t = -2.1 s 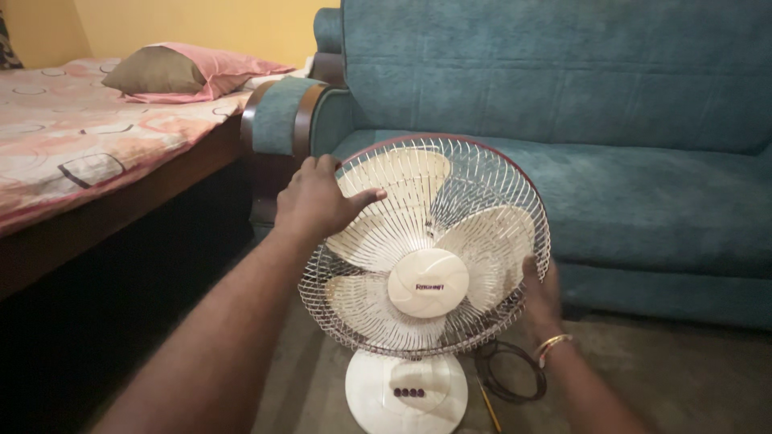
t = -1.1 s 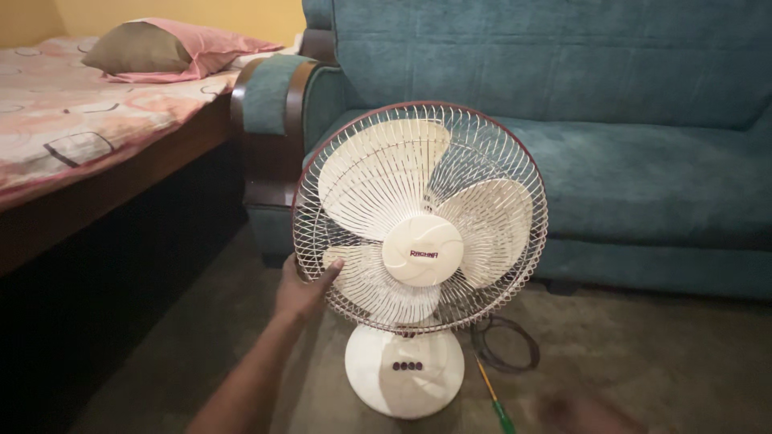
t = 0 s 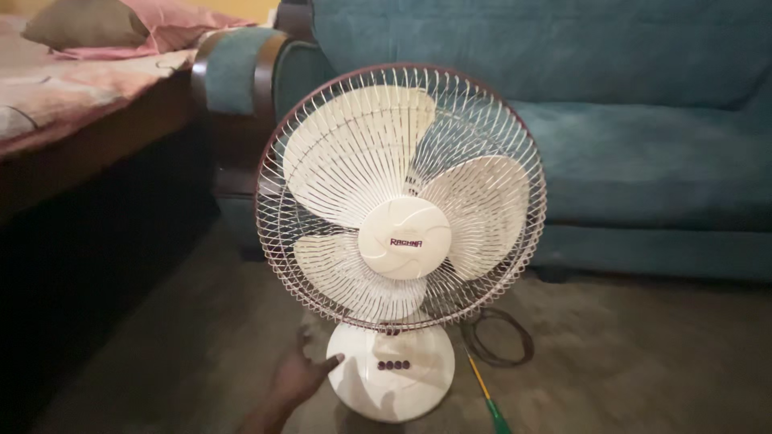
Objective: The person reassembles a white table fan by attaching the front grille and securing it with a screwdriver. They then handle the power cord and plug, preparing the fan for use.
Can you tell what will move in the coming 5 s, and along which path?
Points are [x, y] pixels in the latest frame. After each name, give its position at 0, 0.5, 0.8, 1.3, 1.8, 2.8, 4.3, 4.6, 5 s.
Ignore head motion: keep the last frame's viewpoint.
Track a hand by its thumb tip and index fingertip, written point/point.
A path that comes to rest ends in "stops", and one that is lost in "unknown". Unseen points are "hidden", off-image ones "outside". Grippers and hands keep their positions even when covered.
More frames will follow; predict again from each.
left hand: [343, 356]/[306, 325] [413, 324]/[408, 310] [416, 319]/[409, 302] [417, 328]/[395, 310] [423, 349]/[394, 322] [421, 345]/[394, 316] [441, 377]/[438, 344] [436, 387]/[435, 343] [477, 386]/[463, 361]
right hand: [454, 410]/[478, 385] [433, 399]/[459, 367] [429, 404]/[458, 368] [446, 374]/[454, 360] [487, 296]/[491, 286] [481, 308]/[488, 298] [564, 267]/[564, 264] [647, 220]/[645, 216] [562, 307]/[563, 298]

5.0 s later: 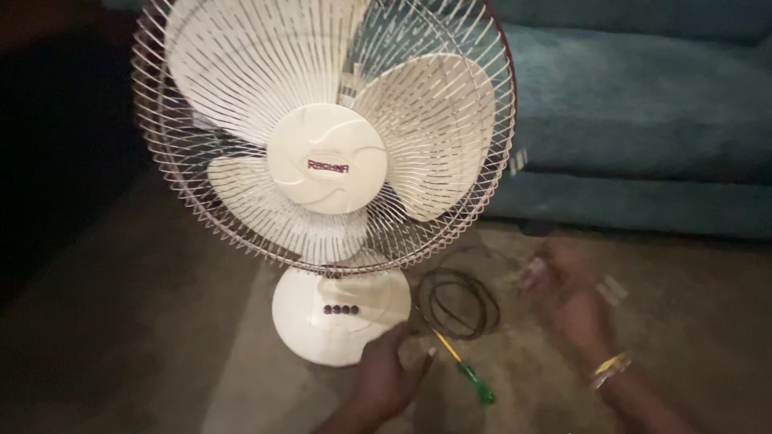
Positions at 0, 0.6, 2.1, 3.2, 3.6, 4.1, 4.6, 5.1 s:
black power cord: [464, 299] [473, 324] [472, 317] stops
white plug casing half: hidden outside [416, 412] [394, 409] [397, 401] [387, 397] [373, 390] [366, 399]
left hand: [432, 356]/[419, 328] [359, 384]/[375, 394] [349, 407]/[335, 410] [388, 416]/[397, 409] [383, 412]/[383, 404] [377, 402]/[375, 399] [366, 398]/[372, 381] [361, 401]/[372, 388]
right hand: [536, 270]/[538, 260] outside/[409, 432] outside/[415, 398] [386, 424]/[392, 396] [411, 405]/[394, 390] [423, 406]/[397, 400] [407, 412]/[399, 399] [414, 424]/[408, 402]

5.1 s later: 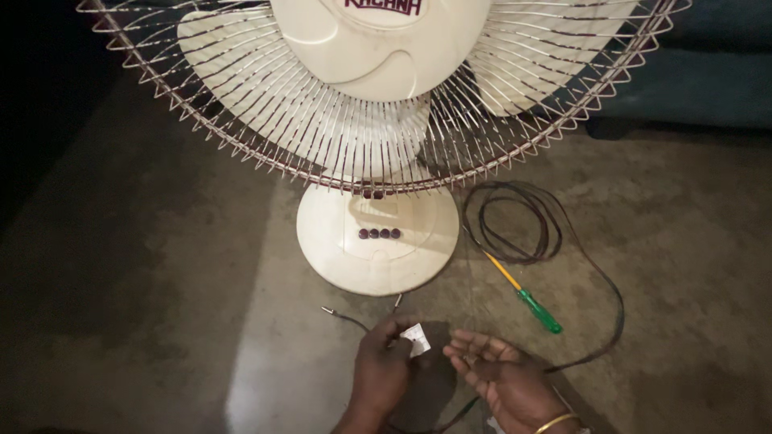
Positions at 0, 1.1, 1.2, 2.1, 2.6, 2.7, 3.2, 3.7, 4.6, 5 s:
white plug casing half: [415, 340] hidden hidden [408, 360] [393, 345] [385, 341] [349, 320] [288, 302] [425, 319] [425, 314]
left hand: [408, 340]/[419, 326] [441, 364]/[444, 357] [439, 352]/[438, 357] [434, 365]/[433, 362] [411, 332]/[404, 338] [395, 320]/[394, 321] [357, 317]/[351, 308] [297, 296]/[305, 294] [420, 330]/[417, 302] [419, 336]/[414, 306]
right hand: [471, 363]/[460, 337] [460, 367]/[448, 334] [458, 366]/[445, 337] [445, 371]/[440, 370] [450, 374]/[452, 373] [450, 377]/[453, 373] [468, 367]/[457, 354] [373, 336]/[370, 321] [446, 350]/[444, 342] [446, 344]/[449, 337]

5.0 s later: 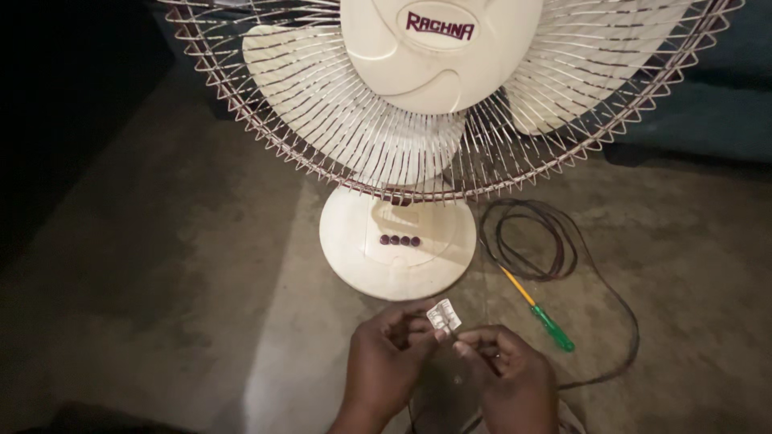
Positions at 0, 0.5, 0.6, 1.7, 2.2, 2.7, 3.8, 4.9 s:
white plug casing half: [443, 317] [454, 326] [453, 325] [416, 322] [383, 309] [396, 315] [443, 333] [444, 326]
left hand: [437, 338]/[433, 309] [445, 342]/[443, 324] [446, 341]/[445, 324] [406, 321]/[411, 316] [371, 308]/[375, 304] [385, 308]/[390, 304] [440, 339]/[438, 337] [441, 334]/[438, 330]
right hand: [460, 349]/[463, 342] [458, 351]/[458, 340] [458, 353]/[457, 342] [499, 337]/[498, 328] [457, 347]/[461, 336] [431, 313]/[436, 311] [457, 340]/[458, 329] [458, 337]/[461, 322]

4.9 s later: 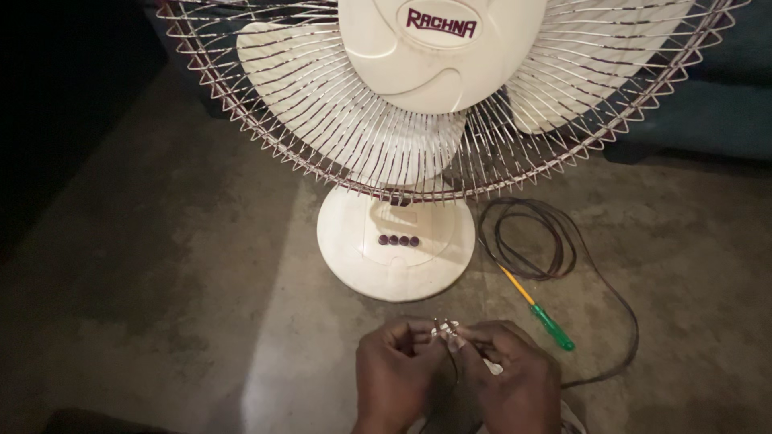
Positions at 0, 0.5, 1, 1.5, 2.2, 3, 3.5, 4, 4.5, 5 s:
white plug casing half: [445, 330] [449, 331] [449, 330] [451, 331] [453, 332] [457, 334] [458, 336] [455, 334] [453, 333] [458, 339]

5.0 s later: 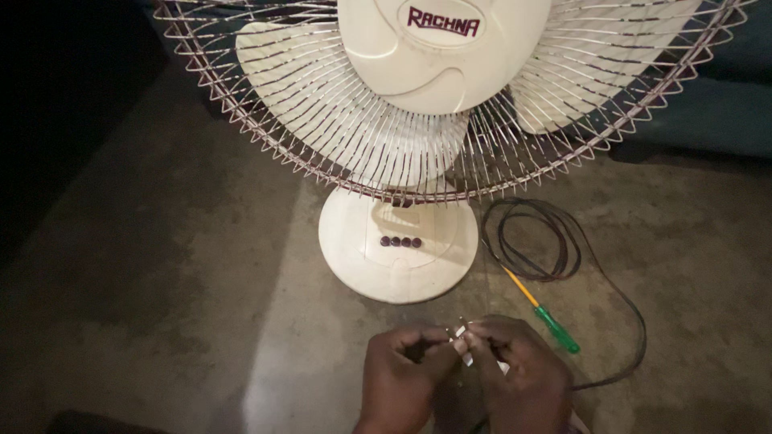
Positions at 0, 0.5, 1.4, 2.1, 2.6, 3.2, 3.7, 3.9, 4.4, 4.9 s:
white plug casing half: [461, 341] [454, 334] [451, 342] [454, 345] [447, 336] [433, 333] [432, 334] [434, 336] [449, 347] [467, 352]
white plug casing half: [503, 368] [503, 368] [503, 368] [503, 368] [503, 368] [507, 361] [501, 345] [502, 343] [505, 325] [481, 349]
left hand: [458, 347]/[456, 342] [447, 341]/[448, 341] [444, 330]/[451, 338] [440, 332]/[443, 335] [433, 327]/[436, 331] [421, 323]/[423, 331] [420, 324]/[420, 332] [421, 327]/[421, 333] [433, 335]/[433, 342] [458, 348]/[458, 348]
right hand: [472, 339]/[476, 324] [454, 359]/[458, 329] [462, 362]/[460, 336] [452, 360]/[455, 327] [464, 344]/[456, 318] [504, 374]/[500, 341] [520, 360]/[511, 336] [500, 353]/[520, 332] [500, 342]/[516, 314] [478, 371]/[489, 335]

